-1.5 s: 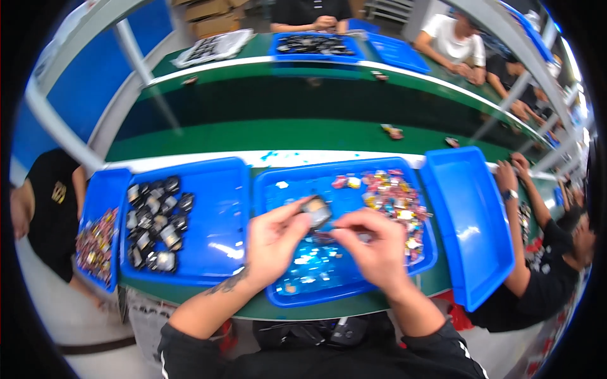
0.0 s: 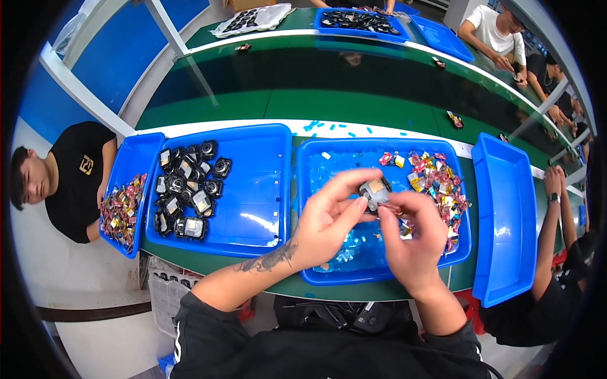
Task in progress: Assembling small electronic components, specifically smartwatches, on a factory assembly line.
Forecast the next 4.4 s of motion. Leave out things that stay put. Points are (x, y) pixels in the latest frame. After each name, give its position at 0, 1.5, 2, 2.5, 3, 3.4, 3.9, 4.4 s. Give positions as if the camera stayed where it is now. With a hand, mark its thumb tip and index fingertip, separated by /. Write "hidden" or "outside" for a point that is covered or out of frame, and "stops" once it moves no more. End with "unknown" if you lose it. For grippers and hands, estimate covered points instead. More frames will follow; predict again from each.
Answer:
black smartwatch case: (376, 193) (379, 204) (382, 202) (386, 126) (399, 112) stops
red circuit board with battery: (391, 216) (370, 221) (369, 212) (377, 133) (391, 108) stops
black smartwatch case: hidden hidden hidden hidden hidden (300, 155) (362, 187) (352, 189)
red circuit board with battery: (391, 160) (391, 160) (391, 160) (391, 160) (391, 160) (395, 160) (398, 222) (372, 208)
left hand: (364, 203)/(374, 176) (370, 227)/(383, 200) (373, 217)/(382, 187) (296, 189)/(294, 164) (209, 201)/(197, 179) (299, 152)/(301, 141) (376, 218)/(378, 207) (365, 210)/(369, 203)
right hand: (379, 215)/(392, 196) (382, 221)/(399, 202) (378, 215)/(394, 188) (382, 133)/(385, 112) (394, 100)/(401, 96) (401, 163)/(398, 157) (389, 200)/(391, 190) (382, 200)/(387, 200)

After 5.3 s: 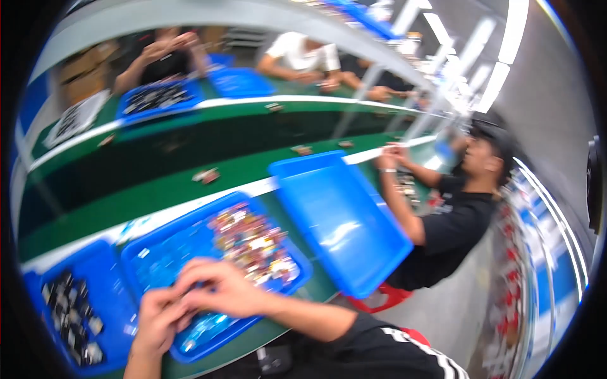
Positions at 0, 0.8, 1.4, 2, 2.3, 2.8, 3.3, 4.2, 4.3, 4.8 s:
black smartwatch case: hidden (154, 278) (171, 279) (127, 298) (128, 300) (114, 294) (132, 295) (147, 304) (139, 307) (122, 306)
red circuit board with battery: hidden hidden hidden (149, 310) (150, 311) (139, 303) (147, 312) (154, 317) (147, 321) (130, 314)
left hand: (186, 303)/(193, 303) (155, 278)/(148, 265) (192, 289)/(187, 260) (189, 293)/(188, 265) (192, 292)/(192, 265) (173, 280)/(172, 252) (186, 295)/(195, 278) (202, 301)/(203, 293) (201, 299)/(203, 285) (199, 293)/(196, 264)
right hand: (189, 299)/(180, 291) (210, 309)/(201, 302) (206, 287)/(205, 280) (195, 286)/(190, 280) (197, 285)/(193, 280) (205, 289)/(207, 274) (206, 293)/(206, 281) (209, 292)/(209, 283) (209, 295)/(210, 278) (209, 281)/(214, 267)

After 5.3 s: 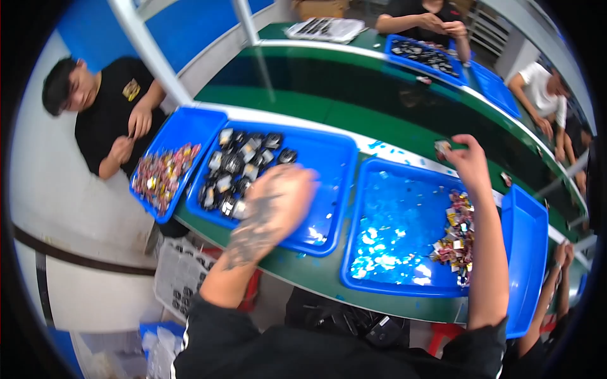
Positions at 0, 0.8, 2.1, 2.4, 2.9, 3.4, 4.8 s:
black smartwatch case: (444, 150) (468, 154) stops
red circuit board with battery: (440, 146) (467, 147) stops
black smartwatch case: (308, 191) (390, 184) (404, 215) (396, 203) (414, 211) (417, 212) (406, 230)
left hand: (312, 191)/(314, 178) (398, 176)/(400, 170) (411, 236)/(413, 227) (405, 226)/(414, 212) (407, 219)/(420, 197) (408, 226)/(421, 201) (407, 241)/(414, 231)
right hand: (441, 160)/(451, 145) (448, 192)/(447, 188) (420, 220)/(420, 213) (418, 227)/(418, 216) (419, 220)/(422, 214) (417, 220)/(420, 218) (424, 245)/(431, 234)

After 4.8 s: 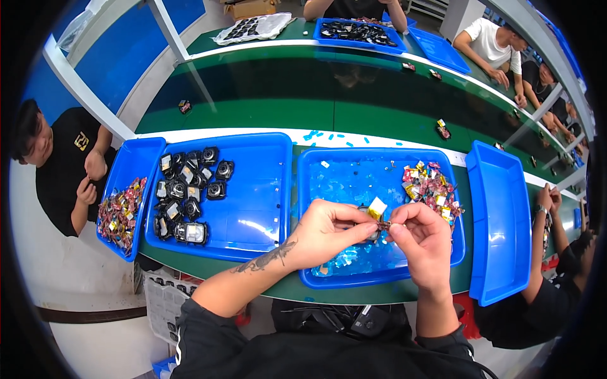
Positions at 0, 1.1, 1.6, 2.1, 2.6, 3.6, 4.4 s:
black smartwatch case: (368, 218) (372, 205) (360, 143) (419, 124) stops
red circuit board with battery: (378, 213) (383, 203) (363, 132) (420, 119) stops
black smartwatch case: (216, 190) (216, 190) (216, 190) (255, 180) (315, 164) (332, 204) (341, 191)
red circuit board with battery: hidden hidden hidden hidden hidden (353, 231) (356, 217)
left hand: (368, 230)/(376, 218) (370, 221)/(373, 190) (288, 179)/(279, 157) (224, 187)/(218, 174) (317, 161)/(322, 134) (346, 223)/(347, 213) (358, 205)/(357, 199)
right hand: (389, 232)/(394, 219) (379, 222)/(398, 190) (384, 143)/(388, 117) (404, 117)/(407, 107) (409, 169)/(412, 167) (358, 210)/(363, 202) (386, 206)/(389, 197)

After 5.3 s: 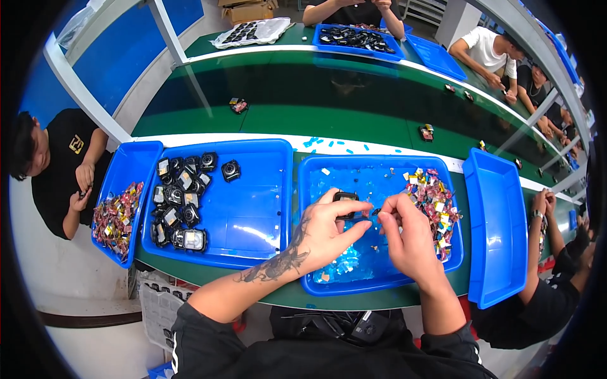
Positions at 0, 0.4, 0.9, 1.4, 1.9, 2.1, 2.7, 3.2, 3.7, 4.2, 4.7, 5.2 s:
black smartwatch case: (346, 203) (345, 205) (358, 205) (373, 207) (380, 208) (380, 208) (382, 210) (376, 200) (371, 220) (372, 225) (366, 220) (372, 209)
red circuit board with battery: (370, 216) (360, 233) (389, 219) (376, 235) (382, 236) (383, 237) (382, 240) (380, 224) (379, 236) (379, 239) (377, 232) (383, 229)
left hand: (366, 225)/(369, 208) (365, 222)/(363, 215) (354, 207)/(358, 178) (364, 220)/(370, 191) (369, 227)/(379, 200) (370, 228)/(380, 201) (367, 224)/(378, 198) (363, 215)/(377, 194) (368, 238)/(376, 227) (368, 240)/(374, 235) (367, 233)/(372, 224) (369, 233)/(378, 204)
right hand: (382, 217)/(386, 215) (383, 231)/(381, 226) (397, 223)/(399, 212) (381, 220)/(381, 209) (383, 220)/(385, 220) (382, 221)/(385, 222) (381, 220)/(398, 216) (385, 234)/(388, 226) (397, 227)/(395, 221) (393, 235)/(394, 228) (390, 226)/(391, 220) (386, 229)/(404, 213)

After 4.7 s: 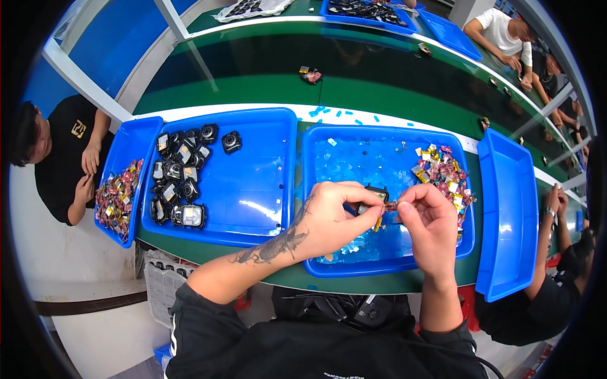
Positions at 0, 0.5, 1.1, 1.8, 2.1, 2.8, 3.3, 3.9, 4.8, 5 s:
black smartwatch case: (374, 198) (382, 186) (381, 188) (414, 102) (437, 109) stops
red circuit board with battery: (386, 212) (393, 209) (379, 205) (406, 99) (429, 107) stops
black smartwatch case: (231, 142) (231, 142) (231, 142) (231, 142) (250, 136) (288, 126) (365, 186) (371, 179) (380, 169) (398, 179)
red circuit board with battery: hidden hidden hidden hidden hidden (440, 153) (396, 205) (400, 220) (406, 227) (412, 218)
left hand: (374, 212)/(380, 203) (377, 212)/(388, 181) (376, 207)/(377, 161) unknown
right hand: (400, 206)/(401, 199) (396, 209)/(416, 192) (394, 194)/(421, 170) (414, 106)/(423, 96) (436, 92)/(438, 85) (441, 156)/(438, 156) (391, 181)/(383, 178) (393, 199)/(395, 204) (417, 197)/(414, 194) (409, 193)/(409, 189)

